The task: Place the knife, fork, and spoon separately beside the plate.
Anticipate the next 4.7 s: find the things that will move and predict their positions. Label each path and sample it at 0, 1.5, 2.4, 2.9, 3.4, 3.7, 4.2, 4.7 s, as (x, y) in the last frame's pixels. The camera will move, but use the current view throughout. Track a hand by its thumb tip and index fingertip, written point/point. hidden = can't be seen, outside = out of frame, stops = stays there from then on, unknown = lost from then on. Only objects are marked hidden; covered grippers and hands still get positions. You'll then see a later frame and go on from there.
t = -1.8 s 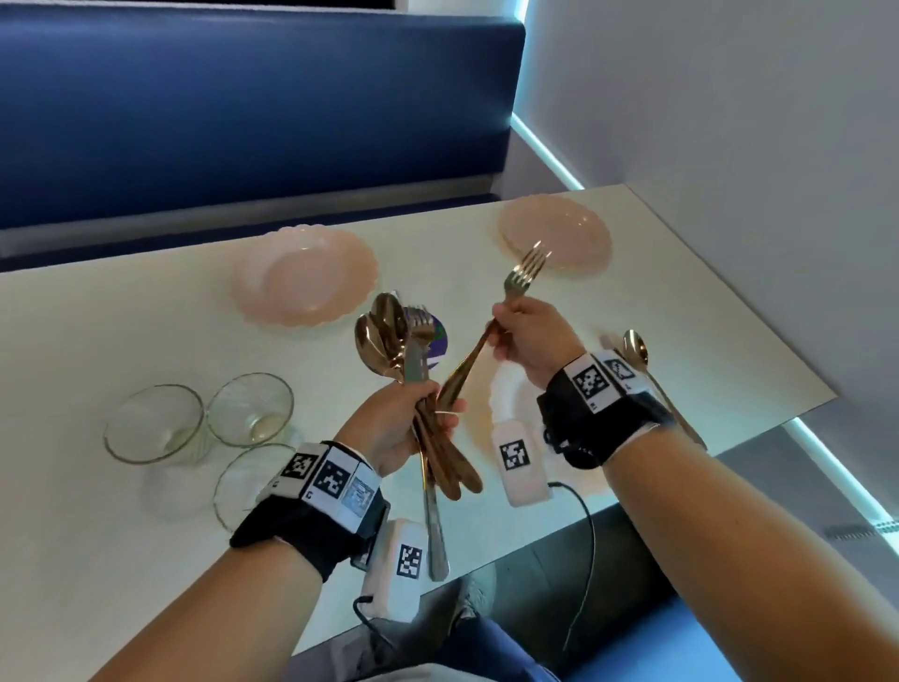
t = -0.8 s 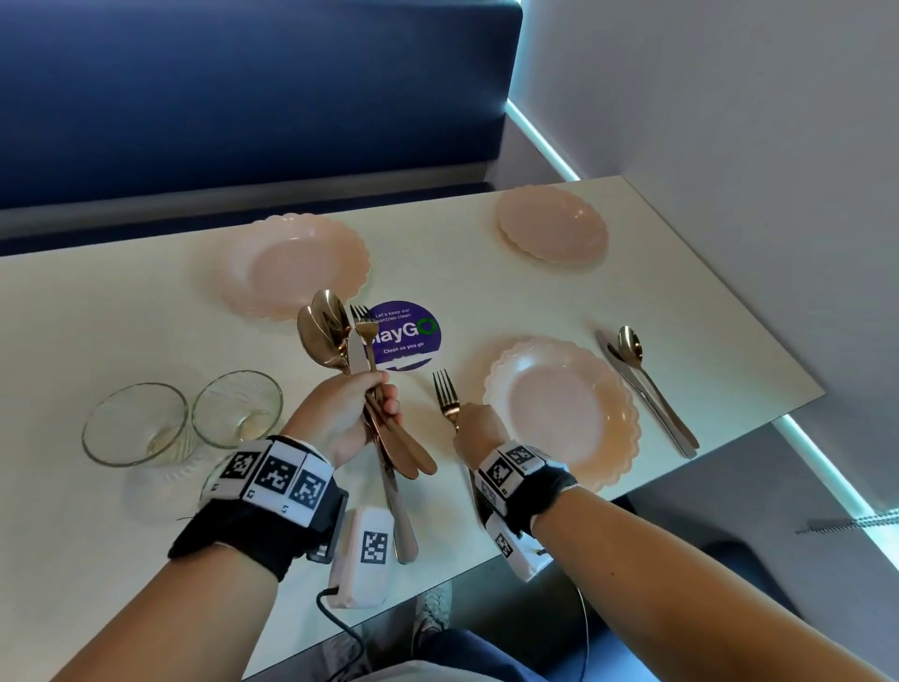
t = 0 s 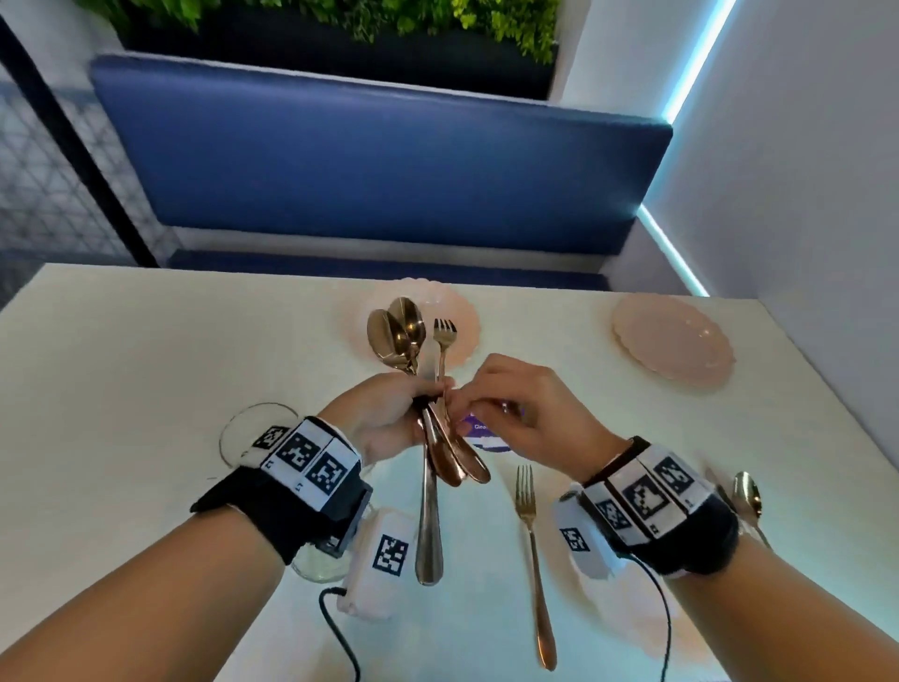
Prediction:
bunch of cutlery: (426, 397) (197, 281) (207, 272) (210, 277) (222, 287) (224, 281) (241, 281) (245, 289)
silver table knife: (428, 471) (367, 269) (319, 328) stops
left hand: (445, 385)/(462, 388) (213, 278)/(225, 270) (227, 268)/(230, 273) (231, 273)/(234, 277) (244, 285)/(250, 287) (252, 280)/(255, 278) (267, 284)/(272, 279) (274, 293)/(267, 285)
right hand: (470, 403)/(447, 401) (404, 247)/(383, 265) (323, 299)/(330, 273) (331, 294)/(332, 290) (325, 275)/(332, 271) (256, 259)/(248, 263) (274, 279)/(264, 282) (247, 265)/(235, 266)

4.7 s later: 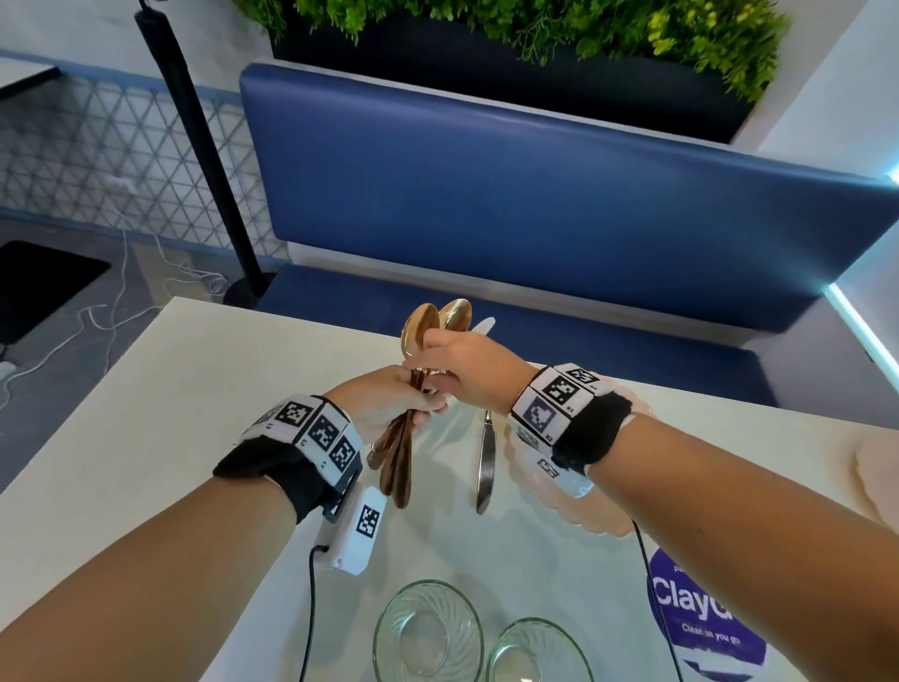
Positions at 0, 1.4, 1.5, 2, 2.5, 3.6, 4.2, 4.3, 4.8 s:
bunch of cutlery: (413, 397) (349, 369) (348, 372) (374, 375) (378, 365) (733, 405) (677, 396) (677, 399) (713, 425)
gold spoon: (416, 387) (458, 401) (454, 416) (462, 418) (487, 404) stops
gold fork: hidden hidden hidden hidden hidden (819, 450) (690, 455) (691, 455) (698, 487)
silver table knife: hidden hidden hidden hidden hidden outside (780, 405) (774, 406) (837, 446)
left hand: (445, 403)/(444, 398) (358, 345)/(380, 363) (359, 350)/(379, 367) (390, 368)/(405, 373) (401, 363)/(406, 363) (742, 400)/(775, 415) (681, 389)/(717, 409) (683, 392)/(718, 415) (736, 433)/(764, 440)
right hand: (424, 370)/(403, 362) (450, 410)/(466, 422) (447, 428)/(462, 438) (457, 431)/(465, 433) (467, 364)/(477, 369) (803, 442)/(793, 441) (678, 451)/(674, 448) (682, 459)/(673, 450) (768, 407)/(754, 402)

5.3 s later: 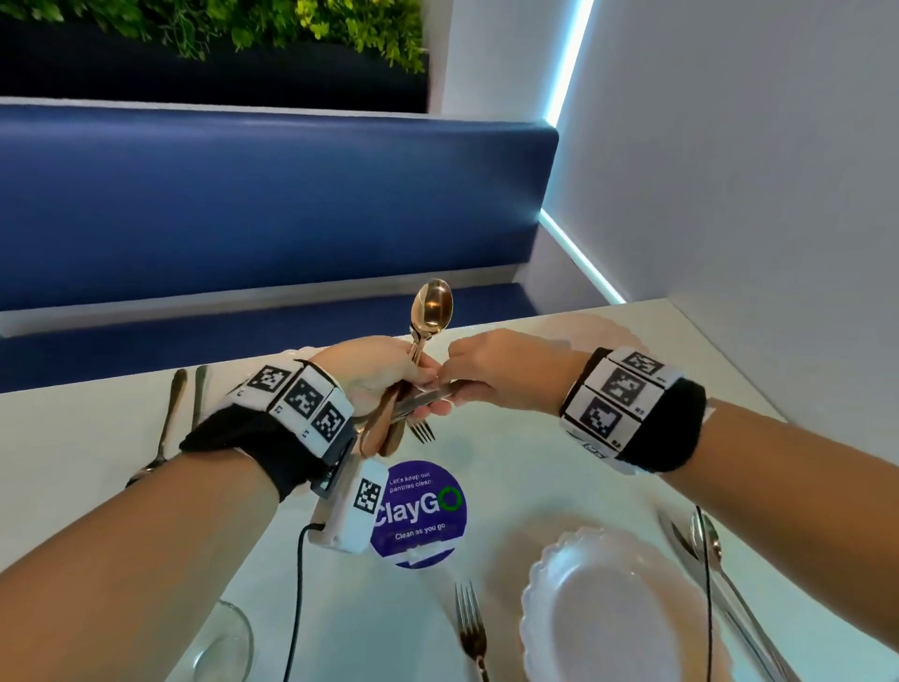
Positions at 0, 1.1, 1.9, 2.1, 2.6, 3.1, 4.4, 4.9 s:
bunch of cutlery: (410, 366) (424, 328) (435, 356) (443, 361) hidden hidden hidden hidden
silver table knife: (438, 392) (519, 373) (510, 362) (512, 358) (525, 380) stops
gold spoon: hidden (427, 324) (437, 352) (446, 357) (491, 372) (537, 356) (509, 373) (509, 373)
gold fork: hidden hidden (428, 353) (435, 361) (478, 358) (424, 324) (473, 367) (600, 383)
left hand: (435, 373)/(445, 376) (429, 313)/(442, 316) (438, 339)/(454, 341) (444, 344)/(459, 346) (491, 349)/(499, 352) (431, 319)/(449, 322) (469, 363)/(461, 334) (578, 369)/(588, 321)
right hand: (445, 392)/(431, 382) (518, 374)/(521, 349) (511, 361)/(514, 347) (509, 333)/(510, 328) (500, 356)/(495, 361) (532, 354)/(539, 363) (500, 297)/(493, 297) (581, 375)/(571, 375)

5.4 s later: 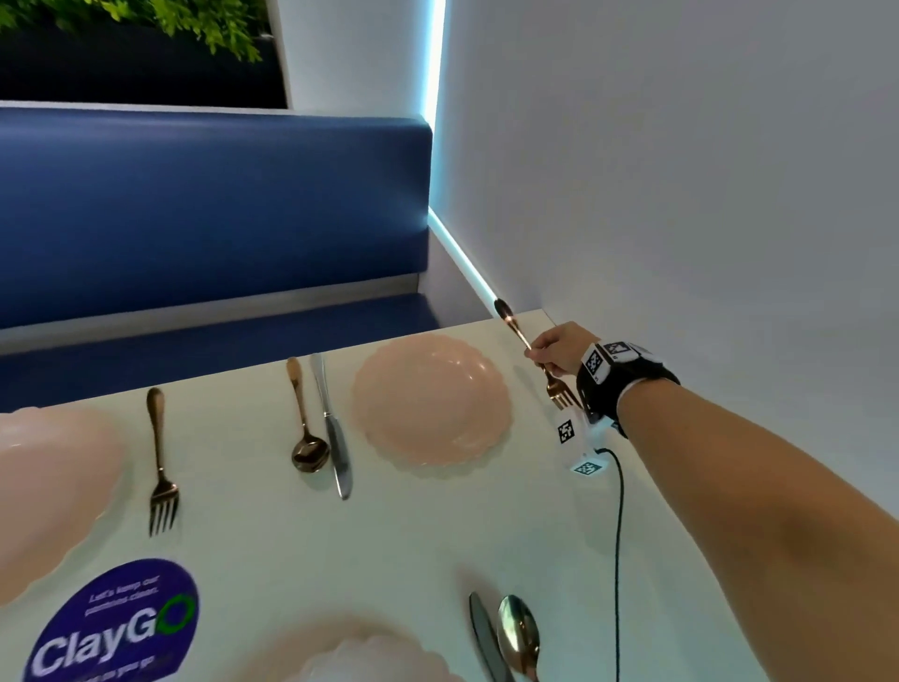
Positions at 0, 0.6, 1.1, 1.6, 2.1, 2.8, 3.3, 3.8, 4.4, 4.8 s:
silver table knife: (487, 640) (487, 640) (487, 640) (487, 640) hidden hidden outside outside outside outside
gold spoon: (523, 643) (523, 643) (523, 643) (523, 643) (523, 643) (523, 643) (523, 643) (527, 667) outside outside

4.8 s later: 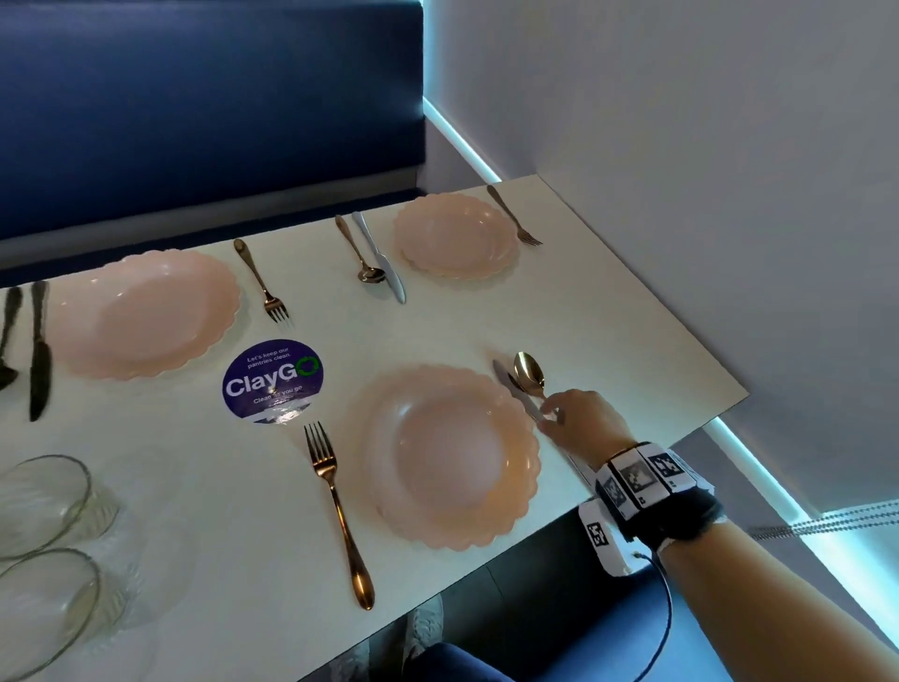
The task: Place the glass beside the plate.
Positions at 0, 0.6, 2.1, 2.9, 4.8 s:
clear drinking glass: (49, 613) (49, 613) hidden (572, 322) (572, 322)

